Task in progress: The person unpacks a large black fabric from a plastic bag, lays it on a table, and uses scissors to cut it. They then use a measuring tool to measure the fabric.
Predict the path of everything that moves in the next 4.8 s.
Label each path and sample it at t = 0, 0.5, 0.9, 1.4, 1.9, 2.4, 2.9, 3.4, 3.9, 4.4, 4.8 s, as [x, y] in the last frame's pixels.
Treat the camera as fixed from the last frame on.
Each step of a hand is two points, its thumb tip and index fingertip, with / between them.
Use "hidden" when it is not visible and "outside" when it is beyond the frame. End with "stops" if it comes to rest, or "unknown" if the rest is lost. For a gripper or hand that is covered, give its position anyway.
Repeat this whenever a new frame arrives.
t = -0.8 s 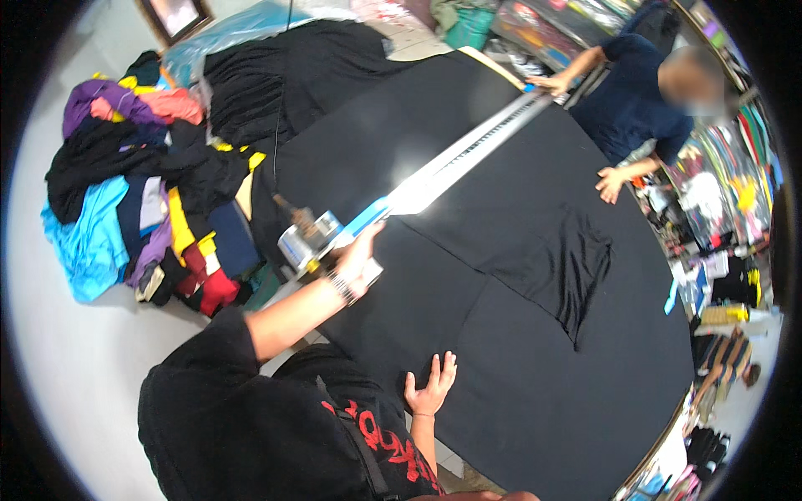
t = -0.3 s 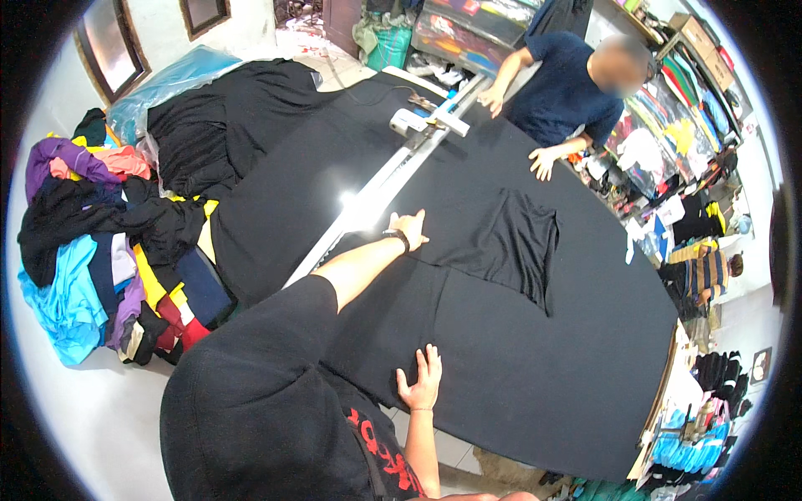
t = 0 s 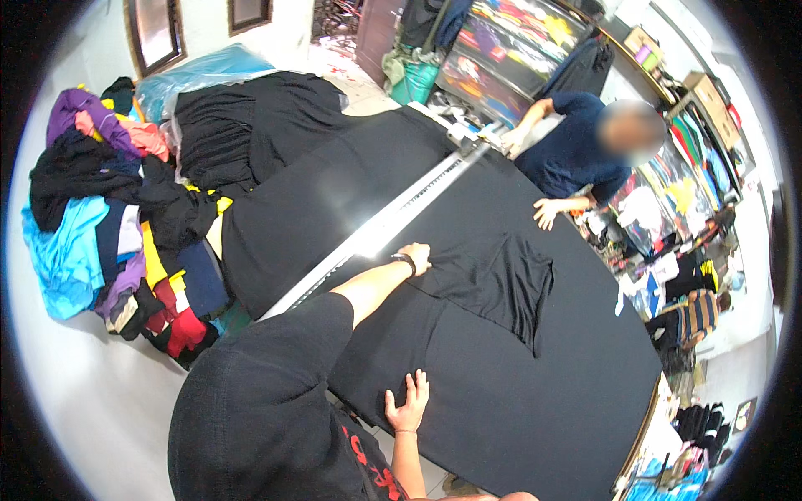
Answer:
black fabric offcut: [491, 283] [368, 413] [323, 378] [183, 255] hidden hidden hidden hidden hidden hidden hidden
large black fabric sheet: [273, 144] [273, 144] [273, 144] [293, 176] [343, 165] [493, 346] [592, 314] [621, 424] [550, 398] [542, 379] [542, 389]
long brown weight bar: [642, 432] [642, 432] [642, 432] [642, 432] [642, 432] [642, 432] [644, 443] [646, 449] [646, 452] [644, 448] [646, 463]
left hand: [433, 268]/[427, 254] [375, 402]/[389, 376] [303, 398]/[310, 354] [235, 267]/[221, 270] [285, 233]/[297, 242] outside [525, 327]/[525, 320] [649, 457]/[657, 448] [564, 495]/[558, 488] outside/[511, 496] [557, 493]/[540, 488]
right hand: [388, 392]/[409, 375] [398, 391]/[421, 363] [340, 385]/[335, 373] [344, 384]/[343, 379] [413, 476]/[411, 477] [569, 492]/[565, 477] [699, 469]/[706, 457] unknown

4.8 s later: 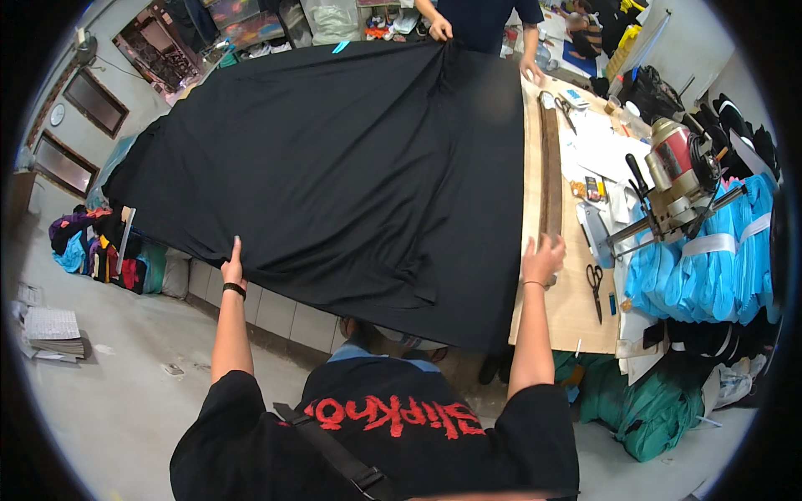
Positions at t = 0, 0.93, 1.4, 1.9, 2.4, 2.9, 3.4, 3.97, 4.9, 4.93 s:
large black fabric sheet: [307, 169] [238, 162] [282, 175] [284, 174] [301, 178] [330, 185] [319, 190] [321, 203] [324, 206] [327, 204]
long brown weight bar: [550, 182] [504, 175] [448, 169] stops
left hand: [237, 243]/[241, 248] [163, 199]/[174, 190] [252, 244]/[258, 241] [206, 204]/[209, 221] [196, 244]/[202, 243] [225, 259]/[231, 264] [195, 257]/[206, 258] [231, 276]/[239, 279] stops
right hand: [528, 244]/[538, 237] [617, 250]/[605, 224] [488, 285]/[494, 279] [552, 247]/[558, 239] [523, 317]/[540, 305] [502, 319]/[507, 321] [542, 317]/[547, 316] [508, 329]/[514, 327] [514, 345]/[513, 329] [513, 345]/[513, 329]

